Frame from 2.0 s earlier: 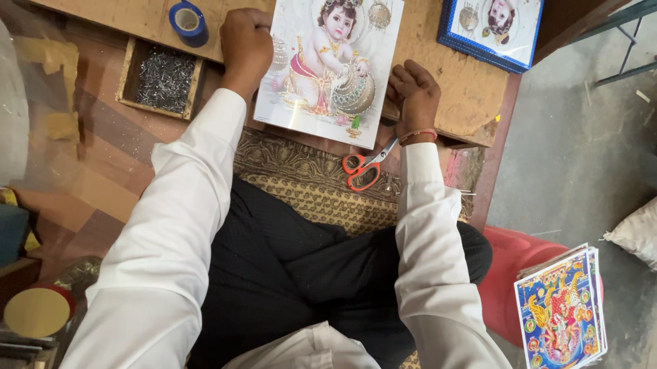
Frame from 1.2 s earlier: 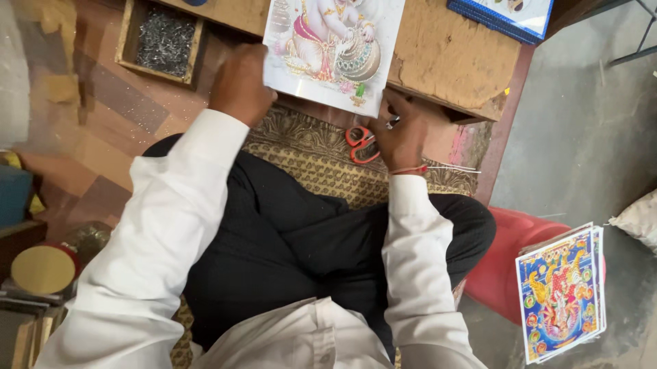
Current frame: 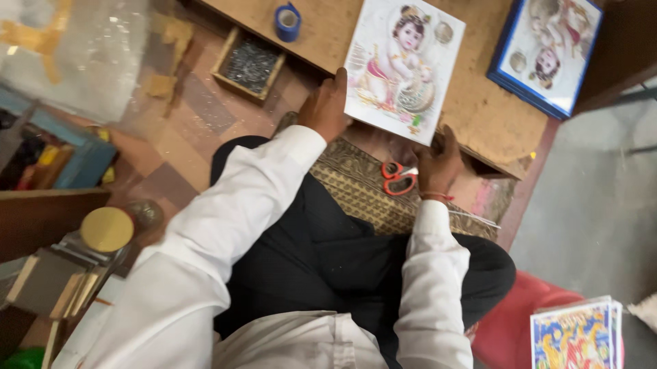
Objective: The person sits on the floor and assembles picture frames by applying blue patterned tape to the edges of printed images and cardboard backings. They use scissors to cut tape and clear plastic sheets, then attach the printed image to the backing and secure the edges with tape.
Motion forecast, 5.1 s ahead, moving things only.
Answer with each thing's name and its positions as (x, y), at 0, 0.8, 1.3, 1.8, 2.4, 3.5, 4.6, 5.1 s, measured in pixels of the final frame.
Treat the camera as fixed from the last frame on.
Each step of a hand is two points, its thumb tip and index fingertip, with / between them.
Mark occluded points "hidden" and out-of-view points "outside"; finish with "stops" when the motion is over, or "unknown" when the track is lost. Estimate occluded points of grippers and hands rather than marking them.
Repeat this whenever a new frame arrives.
baby Krishna picture on backing: (401, 64) (409, 72) (409, 72) (409, 72) (409, 72) (404, 81) stops
blue patterned tape roll: (287, 23) (378, 137) (384, 173) (373, 168) (295, 113) (304, 108) (309, 108) (311, 109)
left hand: (342, 109)/(340, 71) (364, 143)/(367, 129) (366, 178)/(372, 165) (374, 182)/(363, 168) (312, 128)/(284, 118) (318, 114)/(317, 110) (327, 114)/(318, 110) (326, 115)/(320, 111)
right hand: (420, 146)/(441, 126) (411, 179)/(416, 160) (398, 176)/(392, 165) (384, 168)/(381, 167) (420, 150)/(418, 155) (423, 153)/(418, 158) stops

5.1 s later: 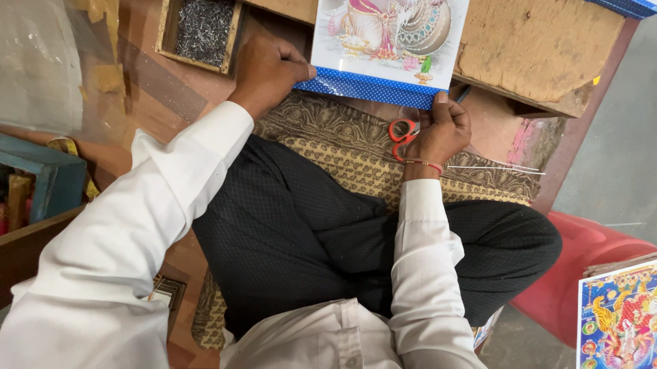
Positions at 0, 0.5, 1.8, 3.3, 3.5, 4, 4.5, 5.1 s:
baby Krishna picture on backing: (391, 17) (390, 19) (381, 8) (392, 11) (393, 15) (393, 8) (395, 8) (410, 11)
blue patterned tape roll: (287, 74) (283, 81) (296, 79) hidden hidden hidden hidden (340, 96)
left hand: (312, 72)/(304, 69) (310, 72)/(305, 68) (326, 69)/(321, 61) (358, 76)/(345, 33) (356, 74)/(346, 34) (363, 78)/(351, 30) (335, 66)/(343, 31) (355, 42)/(350, 35)
right hand: (445, 95)/(442, 103) (444, 93)/(444, 103) (397, 111)/(437, 77) (406, 86)/(444, 56) (398, 87)/(441, 56) (411, 88)/(440, 53) (447, 86)/(439, 51) (412, 68)/(404, 51)

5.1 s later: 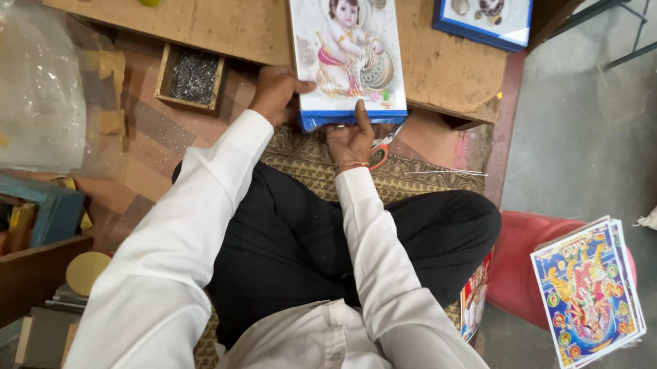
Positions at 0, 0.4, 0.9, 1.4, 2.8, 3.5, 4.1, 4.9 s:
baby Krishna picture on backing: (347, 47) (392, 56) (343, 122) (323, 129) (339, 125) (326, 142) (339, 152) (319, 145)
blue patterned tape roll: (308, 123) (423, 163) hidden hidden (436, 128) (430, 136) (430, 136) (418, 136)
left hand: (315, 81)/(311, 77) (334, 85)/(286, 20) (291, 111)/(272, 92) (258, 86)/(254, 94) (276, 86)/(268, 101) (270, 92)/(266, 114) (311, 131)/(317, 109) (405, 150)/(404, 147)
right hand: (361, 96)/(355, 87) (421, 106)/(424, 82) (367, 129)/(362, 107) (352, 130)/(356, 98) (419, 101)/(408, 103) (356, 139)/(351, 129) (344, 128)/(342, 111) (438, 127)/(428, 129)

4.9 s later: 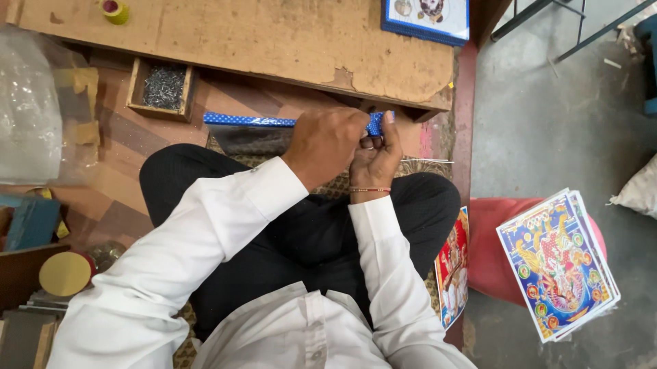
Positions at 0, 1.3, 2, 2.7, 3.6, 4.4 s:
baby Krishna picture on backing: (282, 137) (279, 122) (327, 63) (295, 63) (296, 60) (295, 66)
blue patterned tape roll: (376, 124) hidden (409, 138) (333, 140) (334, 132) (333, 134)
left hand: (358, 132)/(357, 129) (230, 93)/(232, 87) (245, 75)/(237, 58) (239, 45)/(225, 41) (225, 69)/(222, 64) (339, 146)/(331, 142)
right hand: (393, 115)/(385, 117) (326, 113)/(329, 94) (418, 74)/(402, 60) (346, 99)/(339, 95) (346, 92)/(339, 92) (342, 89)/(336, 91)

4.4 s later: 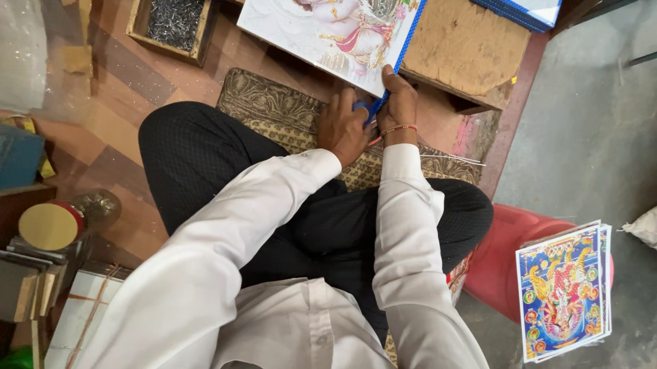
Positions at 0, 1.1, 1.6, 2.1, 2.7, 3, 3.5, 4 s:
baby Krishna picture on backing: (337, 18) (331, 37) (331, 36) (335, 34) (342, 33) (342, 32) (339, 36) (339, 23)
blue patterned tape roll: (363, 111) (213, 32) (214, 30) (216, 25) (223, 24) (223, 24) (224, 38) (230, 43)
left hand: (367, 125)/(360, 118) (240, 48)/(239, 21) (238, 47)/(239, 19) (245, 35)/(243, 20) (250, 24)/(247, 20) (251, 26)/(247, 22) (250, 27)/(248, 25) (250, 27)/(251, 26)
right hand: (386, 59)/(378, 59) (397, 93)/(406, 76) (379, 98)/(378, 92) (387, 93)/(396, 82) (393, 92)/(396, 89) (393, 92)/(396, 90) (394, 91)/(402, 84) (344, 56)/(371, 61)

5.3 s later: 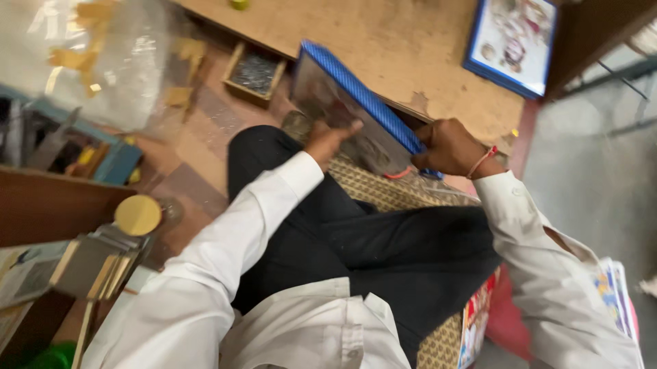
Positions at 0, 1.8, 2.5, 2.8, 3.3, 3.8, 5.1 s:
baby Krishna picture on backing: (354, 115) (353, 122) (347, 118) (347, 124) (343, 119) (370, 105) (377, 77)
blue patterned tape roll: (433, 172) (415, 180) (422, 181) (425, 181) (429, 179) (433, 177) (384, 143)
left hand: (361, 127)/(349, 111) (324, 60)/(323, 54) (367, 117)/(378, 117) (348, 115)/(358, 104) (308, 72)/(309, 57) (368, 35)/(360, 22) (316, 84)/(313, 81)
right hand: (416, 161)/(418, 148) (413, 145)/(416, 155) (410, 141)/(413, 132) (387, 143)/(389, 128) (392, 150)/(399, 143) (433, 149)/(436, 146) (403, 110)/(394, 109)

